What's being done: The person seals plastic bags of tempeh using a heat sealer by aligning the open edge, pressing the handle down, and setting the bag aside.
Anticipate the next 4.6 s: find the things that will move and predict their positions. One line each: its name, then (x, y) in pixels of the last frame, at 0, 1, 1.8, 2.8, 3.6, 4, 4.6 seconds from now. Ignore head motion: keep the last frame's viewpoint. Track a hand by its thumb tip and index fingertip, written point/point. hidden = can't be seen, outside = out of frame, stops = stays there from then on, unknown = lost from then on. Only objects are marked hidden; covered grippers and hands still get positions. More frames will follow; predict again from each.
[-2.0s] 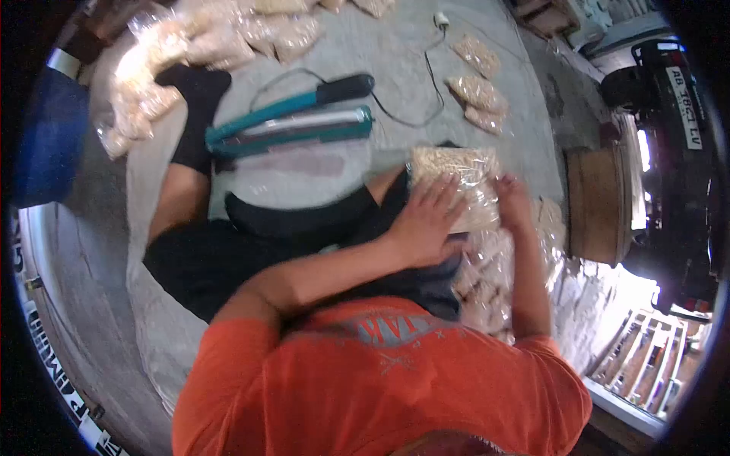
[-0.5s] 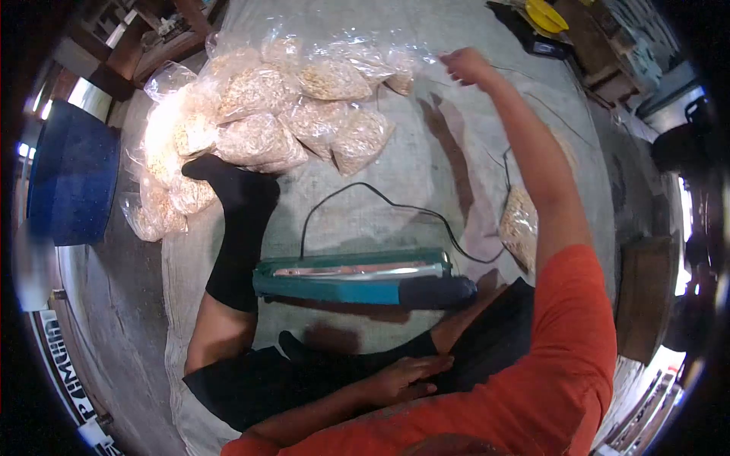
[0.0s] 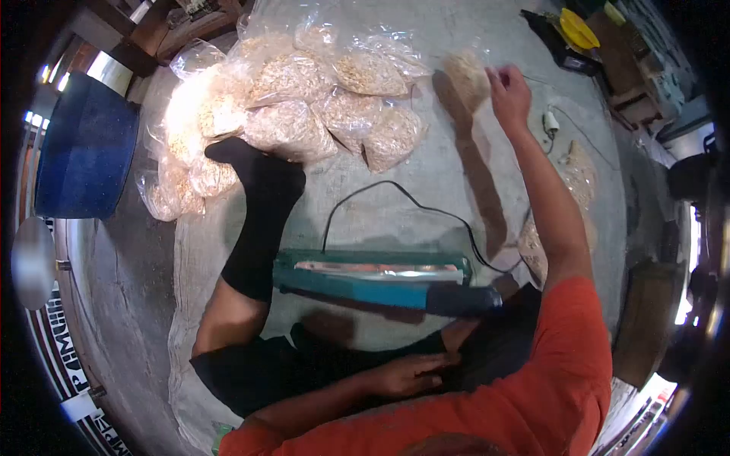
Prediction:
clear plastic bag of tempeh soybeans: (465, 78) (388, 359) (390, 344) (386, 325) (387, 323) stops
left hand: (440, 377)/(457, 358) (334, 343)/(336, 329) (340, 318)/(344, 315) (342, 289)/(347, 286) stops
right hand: (492, 68)/(499, 70) (438, 342)/(440, 337) (451, 305)/(441, 299) (444, 293)/(434, 295) (446, 292)/(440, 295) (480, 349)/(505, 325) (461, 298)/(467, 280)

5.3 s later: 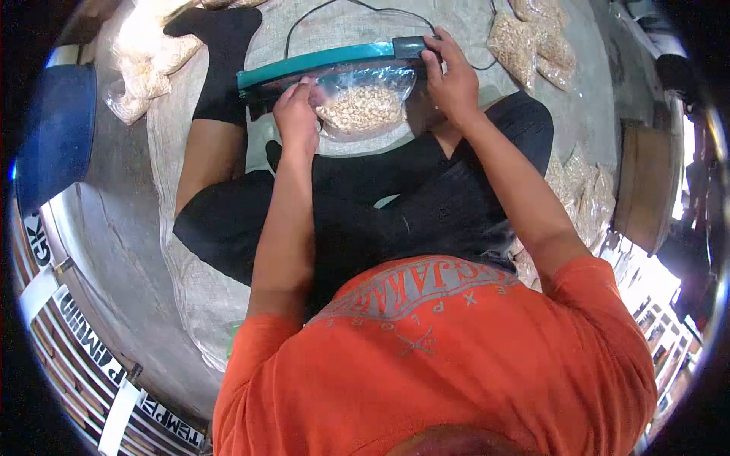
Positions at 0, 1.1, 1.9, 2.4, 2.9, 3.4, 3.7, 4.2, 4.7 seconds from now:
clear plastic bag of tempeh soybeans: (362, 106) (362, 103) (361, 103) (361, 105) (484, 162) (510, 175) (510, 157) (541, 14) (541, 14)
left hand: (306, 76)/(312, 77) (308, 78)/(315, 82) (304, 75)/(313, 76) (320, 80)/(324, 81) (482, 227)/(486, 208) (511, 159)/(503, 126) (539, 224)/(546, 171) (448, 183)/(443, 150) (422, 154)/(430, 133)
right hand: (426, 50)/(428, 36) (433, 54)/(437, 40) (425, 73)/(440, 68) (417, 70)/(418, 71) (512, 207)/(475, 161) (545, 202)/(547, 188) (542, 191)/(542, 177) outside outside

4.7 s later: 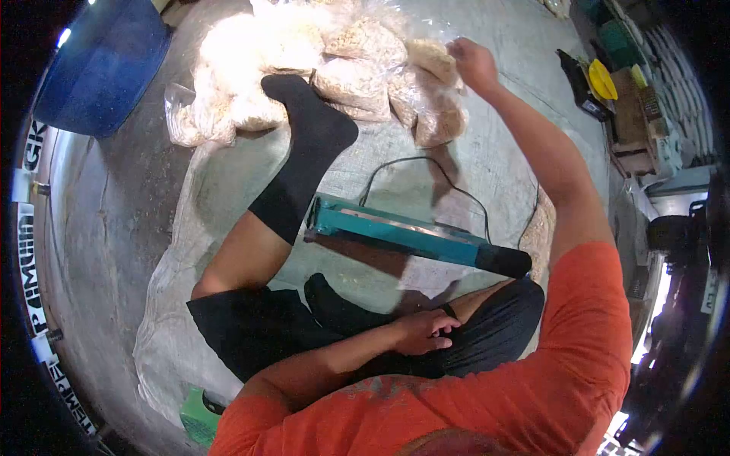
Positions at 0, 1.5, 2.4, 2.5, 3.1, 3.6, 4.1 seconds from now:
clear plastic bag of tempeh soybeans: (432, 59) (407, 288) (407, 277) stops
left hand: (449, 343)/(457, 324) (384, 266)/(385, 266) (385, 245)/(388, 243) stops
right hand: (452, 51)/(454, 45) (471, 270)/(460, 271) (474, 261)/(462, 266) (473, 261)/(461, 267) (504, 271)/(502, 266) (503, 265)/(508, 254) (493, 259)/(497, 248)

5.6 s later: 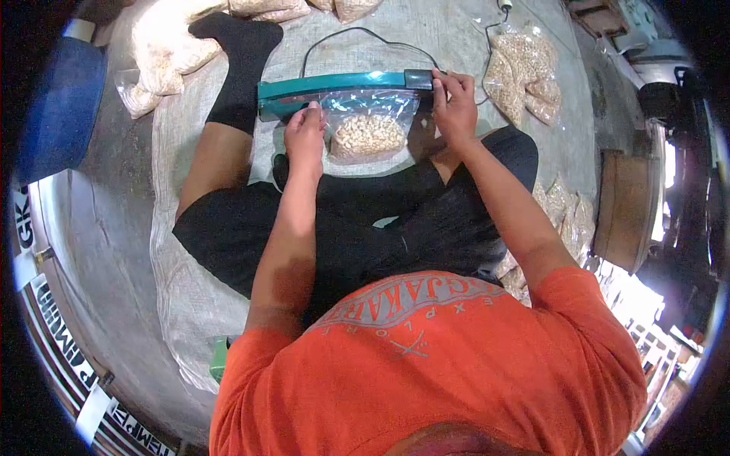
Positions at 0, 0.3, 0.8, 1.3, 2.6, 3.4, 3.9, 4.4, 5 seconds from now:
clear plastic bag of tempeh soybeans: (368, 133) (368, 130) (365, 130) (366, 131) (464, 194) (506, 186) (526, 34) stops
clear plastic bag of tempeh soybeans: hidden hidden hidden hidden outside outside outside outside (448, 152)
left hand: (314, 101)/(321, 104) (312, 102)/(320, 106) (317, 104)/(325, 112) (331, 102)/(337, 105) (427, 170)/(488, 189) (531, 253)/(538, 203) (442, 206)/(445, 176) (428, 180)/(438, 158) (443, 148)/(430, 126)
right hand: (436, 79)/(436, 69) (438, 80)/(437, 70) (451, 74)/(471, 62) (413, 98)/(411, 103) (522, 232)/(522, 198) (545, 195)/(545, 195) outside outside (450, 117)/(461, 119)

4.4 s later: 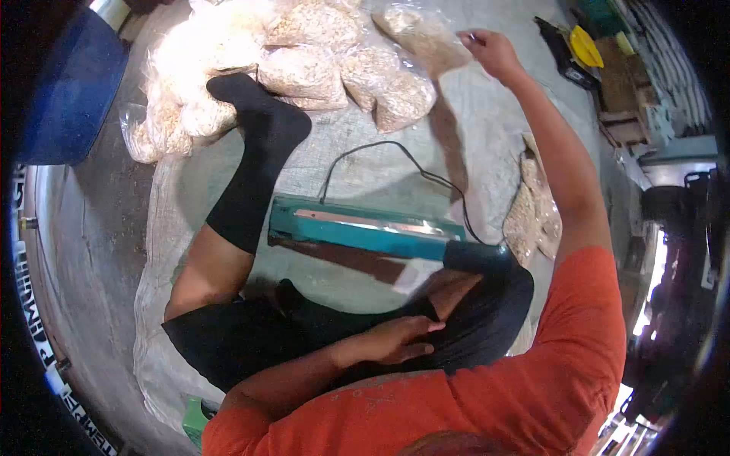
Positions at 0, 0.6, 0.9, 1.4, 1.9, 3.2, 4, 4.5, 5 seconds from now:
clear plastic bag of tempeh soybeans: (433, 43) (457, 340) (378, 314) (390, 314) (391, 307) (380, 287) (378, 279) (377, 273) (378, 273)
left hand: (430, 350)/(444, 326) (454, 340)/(449, 319) (353, 301)/(356, 299) (357, 308)/(358, 294) (350, 302)/(351, 294) (337, 253)/(339, 248) (342, 245)/(348, 244) stops
right hand: (465, 37)/(465, 35) (471, 326)/(480, 321) (413, 313)/(424, 301) (437, 310)/(438, 303) (452, 302)/(445, 293) (448, 259)/(437, 261) (444, 251)/(434, 258) (494, 260)/(489, 256) (484, 262)/(490, 251)

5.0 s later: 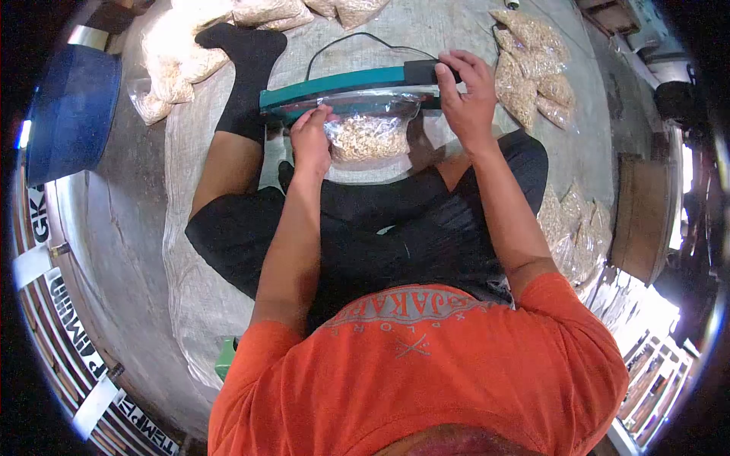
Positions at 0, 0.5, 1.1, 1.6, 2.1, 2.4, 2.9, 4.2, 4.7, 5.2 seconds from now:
clear plastic bag of tempeh soybeans: (368, 136) (370, 136) (371, 138) (368, 141) (363, 139) (361, 137) (368, 139) (531, 214) (540, 147) hidden
left hand: (323, 104)/(330, 105) (324, 104)/(328, 106) (325, 108)/(330, 109) (324, 109)/(330, 109) (326, 109)/(329, 112) (324, 109)/(327, 113) (324, 109)/(328, 110) (528, 234)/(533, 184) (519, 238)/(520, 188) (428, 188)/(436, 170)
right hand: (440, 67)/(444, 58) (437, 77)/(440, 72) (445, 79)/(447, 75) (442, 81)/(445, 76) (444, 64)/(450, 57) (468, 76)/(482, 64) (416, 106)/(421, 110) (539, 222)/(538, 223) (570, 120)/(575, 111) outside

